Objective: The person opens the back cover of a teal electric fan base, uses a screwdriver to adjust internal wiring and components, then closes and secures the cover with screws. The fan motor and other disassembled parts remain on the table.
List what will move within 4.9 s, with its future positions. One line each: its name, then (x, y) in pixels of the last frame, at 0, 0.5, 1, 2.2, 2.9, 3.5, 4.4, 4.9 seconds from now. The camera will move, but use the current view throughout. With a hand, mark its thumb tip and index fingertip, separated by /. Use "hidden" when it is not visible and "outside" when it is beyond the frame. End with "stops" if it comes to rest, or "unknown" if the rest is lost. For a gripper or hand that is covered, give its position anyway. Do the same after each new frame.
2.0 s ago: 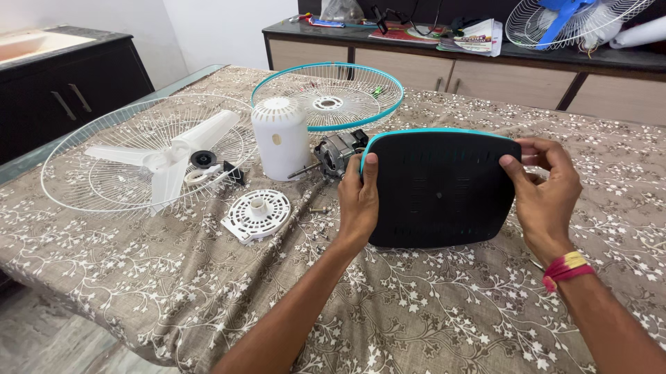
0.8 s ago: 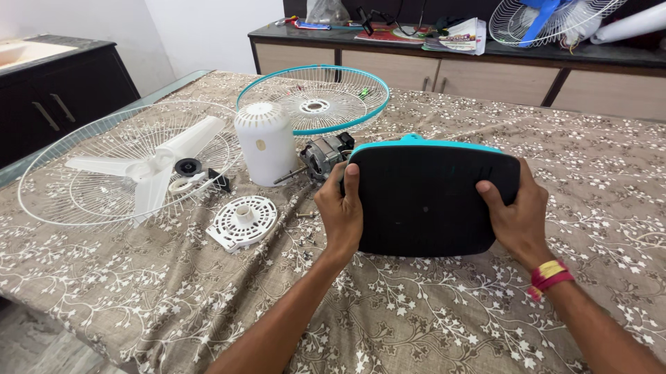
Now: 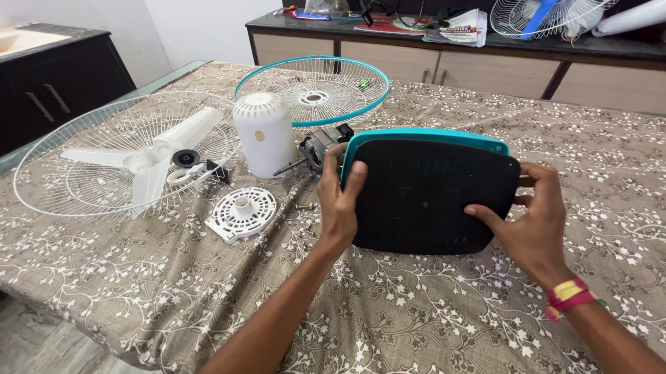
black base cover: (431, 196) (444, 297) (447, 301) (450, 310) stops
green-handled screwdriver: hidden hidden hidden hidden (556, 271) (519, 210) (479, 201) (474, 201)
white cylindrical capacitor with wires: hidden (419, 191) (419, 191) (427, 193) (431, 190) (437, 190) stops
left hand: (360, 167)/(355, 150) (335, 143)/(366, 156) (397, 189)/(384, 164) (393, 202)/(414, 187) (421, 205)/(422, 181) (441, 206)/(434, 165) (446, 205)/(423, 126) (446, 205)/(423, 127)
right hand: (470, 210)/(517, 172) (503, 303)/(523, 276) (506, 303)/(504, 264) (446, 188)/(440, 184) (561, 281)/(579, 276) (518, 218)/(514, 196) (480, 205)/(475, 188) (476, 208)/(471, 189)

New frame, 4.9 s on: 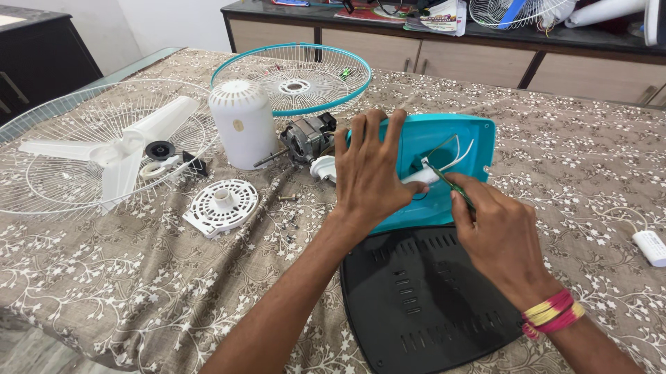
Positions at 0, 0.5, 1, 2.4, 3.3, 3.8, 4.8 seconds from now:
green-handled screwdriver: (453, 188) (451, 186) (445, 184) (450, 181) (442, 174) (443, 172) (463, 163)
left hand: (426, 193)/(402, 115) (425, 195)/(402, 117) (422, 195)/(403, 118) (424, 192)/(400, 116) (419, 192)/(396, 115) (419, 191)/(397, 111) (412, 187)/(411, 168)
right hand: (455, 196)/(450, 177) (447, 191)/(446, 173) (458, 205)/(440, 170) (445, 184)/(454, 171) (446, 187)/(446, 178) (447, 181)/(454, 171) (452, 162)/(450, 167)

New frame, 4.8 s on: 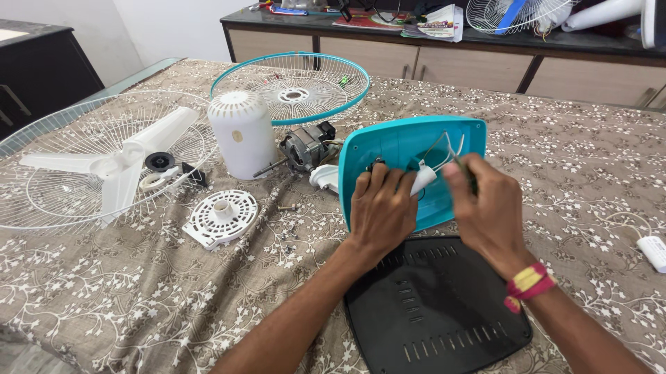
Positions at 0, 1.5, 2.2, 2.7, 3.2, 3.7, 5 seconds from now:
green-handled screwdriver: (463, 169) (454, 145) (427, 156) (453, 149) (445, 150) (425, 152) (438, 149)
left hand: (412, 194)/(411, 174) (418, 197)/(406, 185) (418, 198)/(404, 181) (419, 194)/(402, 191) (421, 195)/(406, 183) (421, 197)/(406, 185) (417, 193)/(407, 178)
right hand: (452, 168)/(450, 174) (422, 167)/(434, 165) (418, 168)/(428, 160) (429, 163)/(440, 156) (423, 166)/(434, 164) (417, 169)/(425, 161) (421, 166)/(434, 161)

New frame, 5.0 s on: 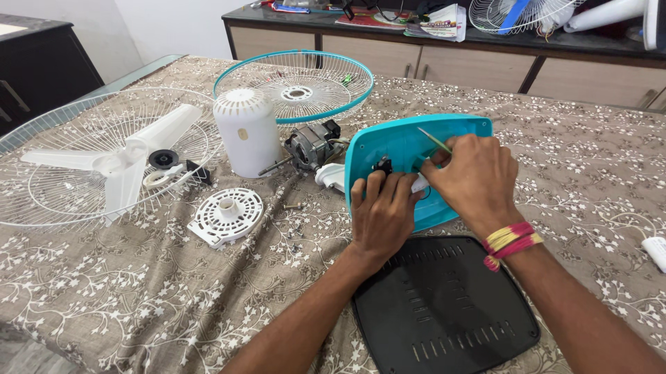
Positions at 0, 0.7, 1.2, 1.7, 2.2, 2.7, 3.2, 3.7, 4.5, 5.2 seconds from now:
green-handled screwdriver: (444, 149) (455, 149) (447, 147) (444, 149) (467, 151) (492, 161) (471, 187) (470, 180) (470, 197) (459, 195)
white cylindrical capacitor with wires: (419, 183) (423, 181) (421, 182) (420, 181) (434, 184) (431, 183) (434, 189) (420, 184) (423, 179) (420, 177)
left hand: (423, 193)/(412, 178) (422, 191)/(408, 182) (421, 191)/(408, 182) (420, 192)/(407, 181) (428, 194)/(419, 182) (424, 188)/(416, 186) (423, 191)/(418, 191) (425, 195)/(410, 181) (409, 188)/(415, 167) (412, 185)/(409, 162)
right hand: (427, 165)/(440, 161) (422, 169)/(440, 167) (432, 165)/(441, 161) (432, 165)/(440, 161) (446, 167)/(457, 166) (466, 166)/(459, 155) (444, 195)/(441, 174) (445, 183)/(454, 155) (437, 205)/(436, 197) (430, 194)/(433, 188)

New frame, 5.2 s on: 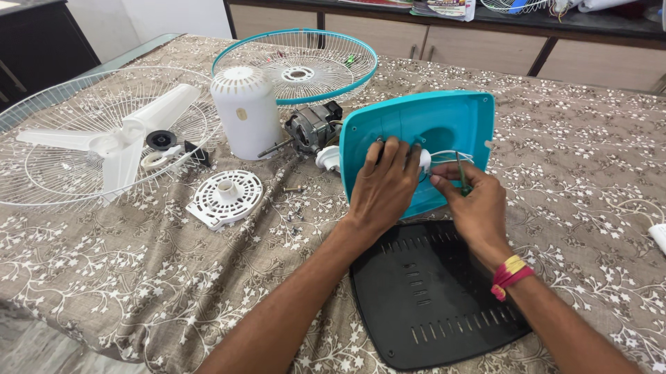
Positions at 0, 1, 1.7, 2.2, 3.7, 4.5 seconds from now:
green-handled screwdriver: (463, 180) (474, 165) (466, 151) (463, 150) (458, 144) (444, 160)
white cylindrical capacitor with wires: (423, 161) (436, 146) (429, 128) stops
left hand: (414, 169)/(412, 145) (419, 147)/(432, 130) (417, 129)/(425, 115) (414, 132)/(421, 119) (418, 137)/(424, 122) (411, 131)/(419, 122)
right hand: (433, 179)/(436, 172) (445, 157)/(445, 151) (428, 151)/(430, 142) (423, 149)/(427, 144) (424, 144)/(424, 145) (427, 149)/(430, 142)

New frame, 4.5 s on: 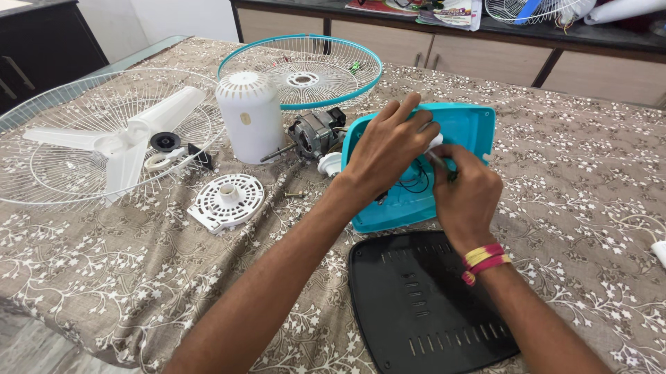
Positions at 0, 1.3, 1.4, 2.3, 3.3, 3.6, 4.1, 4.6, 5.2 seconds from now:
green-handled screwdriver: (451, 170) (436, 166) (435, 171) (477, 158) (463, 160) (462, 162) stops
right hand: (433, 158)/(437, 152) (428, 155)/(438, 152) (427, 158)/(436, 153) (470, 169)/(473, 149) (463, 169)/(464, 157) (462, 170)/(462, 158) (461, 171)/(461, 157) (448, 166)/(465, 166) (455, 167)/(472, 168)

